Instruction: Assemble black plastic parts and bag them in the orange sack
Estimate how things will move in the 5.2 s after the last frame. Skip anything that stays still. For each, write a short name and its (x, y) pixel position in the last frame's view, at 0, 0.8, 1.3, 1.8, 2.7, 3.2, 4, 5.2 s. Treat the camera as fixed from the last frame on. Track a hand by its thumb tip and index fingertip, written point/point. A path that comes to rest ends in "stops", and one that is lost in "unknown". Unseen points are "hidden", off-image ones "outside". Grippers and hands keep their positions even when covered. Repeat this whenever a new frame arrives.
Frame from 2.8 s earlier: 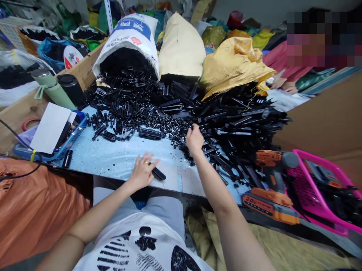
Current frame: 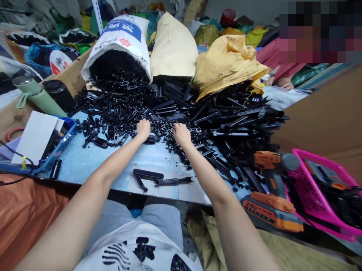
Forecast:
black plastic stand body: (149, 175) (149, 175) (149, 176) (148, 174) (150, 181) (159, 210) (142, 145) (142, 145)
long forked black plastic arm: (175, 181) (175, 181) (175, 181) (175, 181) (162, 190) (167, 209) hidden hidden
left hand: (148, 125)/(149, 124) (128, 172)/(131, 176) (132, 179)/(137, 174) (133, 175)/(138, 171) (153, 180)/(145, 178) (144, 219)/(163, 188) (129, 120)/(127, 119) (140, 173)/(142, 163)
right hand: (176, 129)/(175, 127) (181, 135)/(179, 131) (164, 162)/(163, 160) (162, 176)/(160, 180) (166, 191)/(175, 186) (160, 180)/(156, 164) (167, 114)/(166, 115) (149, 170)/(146, 158)

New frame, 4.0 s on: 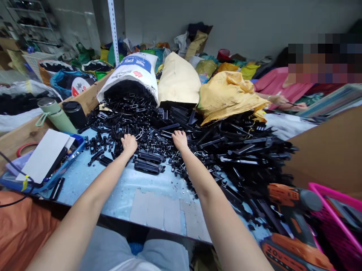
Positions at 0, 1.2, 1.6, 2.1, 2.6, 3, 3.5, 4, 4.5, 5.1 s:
black plastic stand body: hidden (157, 206) (156, 204) (154, 210) (152, 199) (148, 199) (144, 199) (157, 198) (151, 194) (151, 194)
long forked black plastic arm: hidden hidden hidden hidden hidden (169, 227) (166, 221) (167, 215) (180, 215) (178, 221)
left hand: (136, 140)/(134, 138) (145, 201)/(148, 190) (146, 198)/(150, 186) (148, 207)/(158, 198) (143, 201)/(151, 195) (153, 205)/(158, 198) (161, 217)/(156, 201) (166, 205)/(162, 186) (148, 157)/(146, 150) (142, 144)/(139, 142)
right hand: (173, 136)/(172, 137) (156, 199)/(152, 183) (154, 203)/(154, 183) (192, 156)/(191, 149) (210, 144)/(208, 142) (170, 222)/(172, 215) (168, 216)/(171, 211) (174, 206)/(173, 195) (168, 206)/(171, 199) (174, 197)/(177, 183)

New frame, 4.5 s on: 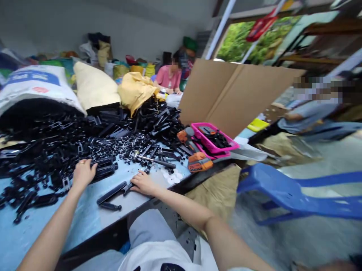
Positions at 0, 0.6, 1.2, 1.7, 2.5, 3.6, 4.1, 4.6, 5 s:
long forked black plastic arm: (131, 185) (143, 189) stops
left hand: (95, 165)/(91, 160) (86, 158)/(82, 158) (91, 197)/(91, 193) (96, 201)/(98, 196) (100, 199)/(103, 193) unknown
right hand: (130, 190)/(131, 183) (130, 179)/(127, 168) (128, 140)/(128, 139) (125, 182)/(124, 182) (125, 186)/(122, 187) unknown

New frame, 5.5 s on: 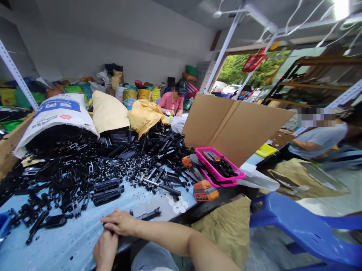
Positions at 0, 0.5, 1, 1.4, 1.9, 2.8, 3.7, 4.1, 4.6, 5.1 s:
black plastic stand body: (116, 221) (116, 221) (122, 219) (118, 224) (124, 219) (118, 218) outside (133, 244) (109, 202) (104, 205)
long forked black plastic arm: (147, 215) (147, 215) (147, 215) (138, 220) (137, 214) (128, 216) (154, 264) hidden hidden hidden
left hand: (113, 231)/(111, 237) (110, 229)/(109, 237) (122, 230)/(116, 222) (132, 226)/(127, 214) (126, 233)/(123, 216) (113, 212)/(108, 220) outside/(118, 267) (132, 253)/(129, 229) (102, 204)/(98, 194) (64, 198)/(60, 202)
right hand: (106, 226)/(100, 221) (105, 226)/(100, 221) (128, 225)/(122, 213) (136, 223)/(128, 215) (138, 219)/(140, 208) (123, 223)/(121, 209) (148, 257)/(148, 246) (123, 218)/(114, 212) (116, 153)/(115, 151) (115, 162)/(117, 158)

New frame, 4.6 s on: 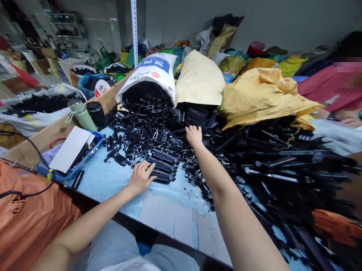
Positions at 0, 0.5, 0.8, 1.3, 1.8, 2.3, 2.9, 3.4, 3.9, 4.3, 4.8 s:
black plastic stand body: hidden (185, 137) (170, 193) (174, 206) (175, 203) (168, 204) (164, 208) (152, 205) (156, 205) stops
long forked black plastic arm: hidden hidden hidden hidden hidden hidden hidden (182, 204) (173, 222) (173, 218) (185, 228)
long forked black plastic arm: hidden hidden hidden hidden hidden hidden hidden (204, 208) (221, 220) (221, 220) (211, 218)
short black plastic link: hidden hidden (118, 155) (157, 192) (160, 196) (158, 190) hidden hidden hidden hidden hidden
left hand: (154, 175)/(154, 163) (130, 148)/(127, 148) (125, 153)/(121, 148) (158, 199)/(162, 187) (162, 207)/(167, 193) (159, 197)/(164, 188) (157, 206)/(166, 202) (171, 199)/(171, 192) (168, 210)/(171, 204) (170, 227)/(168, 207) (181, 214)/(182, 200)
right hand: (187, 131)/(186, 129) (183, 141)/(187, 138) (176, 194)/(181, 181) (171, 196)/(167, 184) (168, 210)/(167, 188) (162, 204)/(165, 186) (278, 158)/(303, 160) (179, 210)/(175, 207) (181, 233)/(184, 225) (179, 227)/(182, 221) (213, 221)/(207, 210)

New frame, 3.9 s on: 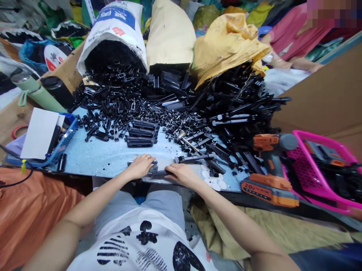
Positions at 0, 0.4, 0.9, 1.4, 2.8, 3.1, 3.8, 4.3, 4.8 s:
long forked black plastic arm: (161, 173) (160, 170) (170, 174) stops
left hand: (154, 164)/(156, 160) (157, 175)/(154, 162) (164, 164)/(164, 154) (169, 138)/(171, 139) (120, 170)/(123, 166) unknown
right hand: (166, 176)/(168, 172) (164, 172)/(166, 169) (189, 161)/(184, 156) (194, 129)/(193, 124) unknown

